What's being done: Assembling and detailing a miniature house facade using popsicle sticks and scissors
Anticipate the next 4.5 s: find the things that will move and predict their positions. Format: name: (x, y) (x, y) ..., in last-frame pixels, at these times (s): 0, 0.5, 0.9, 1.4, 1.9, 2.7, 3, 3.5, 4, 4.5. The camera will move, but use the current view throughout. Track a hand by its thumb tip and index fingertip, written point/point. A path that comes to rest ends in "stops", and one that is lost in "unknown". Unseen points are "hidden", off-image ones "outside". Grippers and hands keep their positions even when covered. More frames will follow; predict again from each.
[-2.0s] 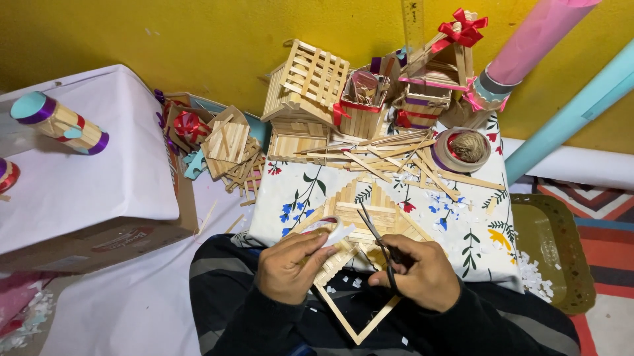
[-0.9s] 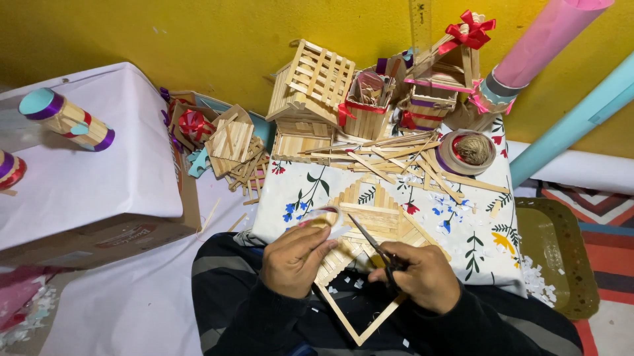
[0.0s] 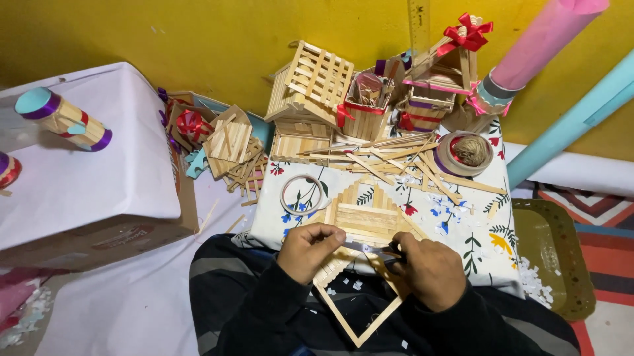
black-handled scissors: (382, 251) (380, 267) (372, 287) (413, 244) (450, 228) (442, 221) (441, 227) (438, 226) hidden hidden
small white tape piece: (351, 245) (358, 258) (355, 274) (349, 263) (342, 253) (332, 226) (339, 227) (342, 228) stops
small white tape piece: hidden hidden (344, 267) (339, 257) (333, 247) (343, 235) (346, 231) (350, 232) stops
left hand: (341, 239)/(343, 239) (353, 255)/(353, 257) (354, 276)/(357, 274) (339, 262)/(339, 255) (345, 261)/(345, 254) (344, 234)/(343, 231) (351, 237)/(347, 232) (355, 239)/(350, 231) (359, 238)/(353, 230) (360, 236)/(355, 229)
right hand: (392, 263)/(400, 241) (401, 288)/(400, 261) (393, 312)/(391, 265) (413, 270)/(431, 241) (454, 252)/(473, 245) (450, 247)/(457, 238) (450, 263)/(457, 245) (454, 249)/(458, 242) (414, 150)/(405, 143) (411, 158)/(408, 152)

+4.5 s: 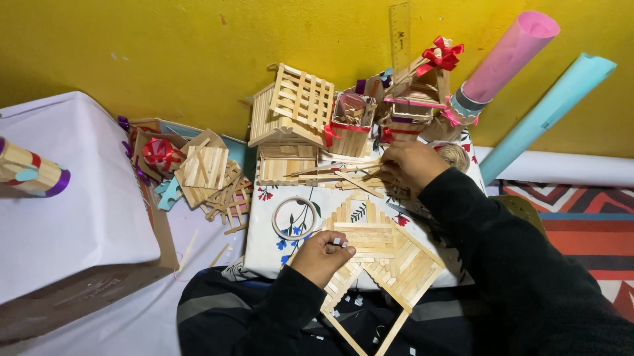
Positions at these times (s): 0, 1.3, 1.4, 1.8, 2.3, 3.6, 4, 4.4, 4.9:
single popsicle stick: hidden (362, 262) (357, 271) (376, 303) hidden hidden (379, 291) (380, 295) (368, 301)
small white tape piece: (337, 241) (343, 229) (343, 227) (376, 251) (380, 258) (369, 253) hidden hidden hidden
small white tape piece: (344, 244) (332, 234) (331, 233) (363, 254) hidden hidden hidden (347, 249) (337, 247)
left hand: (353, 250)/(345, 243) (353, 260)/(339, 220) (359, 258)/(342, 224) (385, 290)/(380, 248) (375, 279)/(382, 248) (370, 270)/(355, 233) (371, 275)/(359, 242) (375, 275)/(360, 241) (372, 275)/(348, 243)
right hand: (390, 167)/(386, 161) (369, 269)/(377, 247) (362, 278)/(369, 254) (389, 251)/(378, 250) (390, 254)/(387, 256) (374, 256)/(373, 261) (373, 261)/(383, 271) (376, 262)/(369, 265) (378, 264)/(369, 263)

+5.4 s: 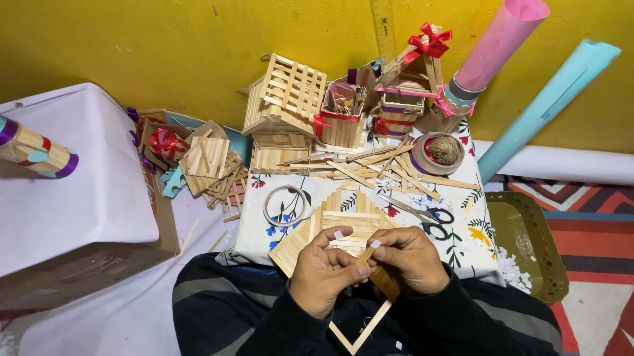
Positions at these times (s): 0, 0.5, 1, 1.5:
single popsicle stick: (361, 261) (360, 259) (377, 282) (361, 282)
small white tape piece: (375, 244) (389, 259) (404, 275) (385, 279)
small white tape piece: (338, 234) (334, 231) (353, 248) (376, 243)
left hand: (365, 268)/(351, 233) (362, 267)/(346, 225) (381, 293)/(369, 228) (359, 291)/(360, 234)
right hand: (376, 252)/(371, 246) (378, 243)/(373, 242) (365, 242)/(364, 251) (381, 245)/(380, 251)

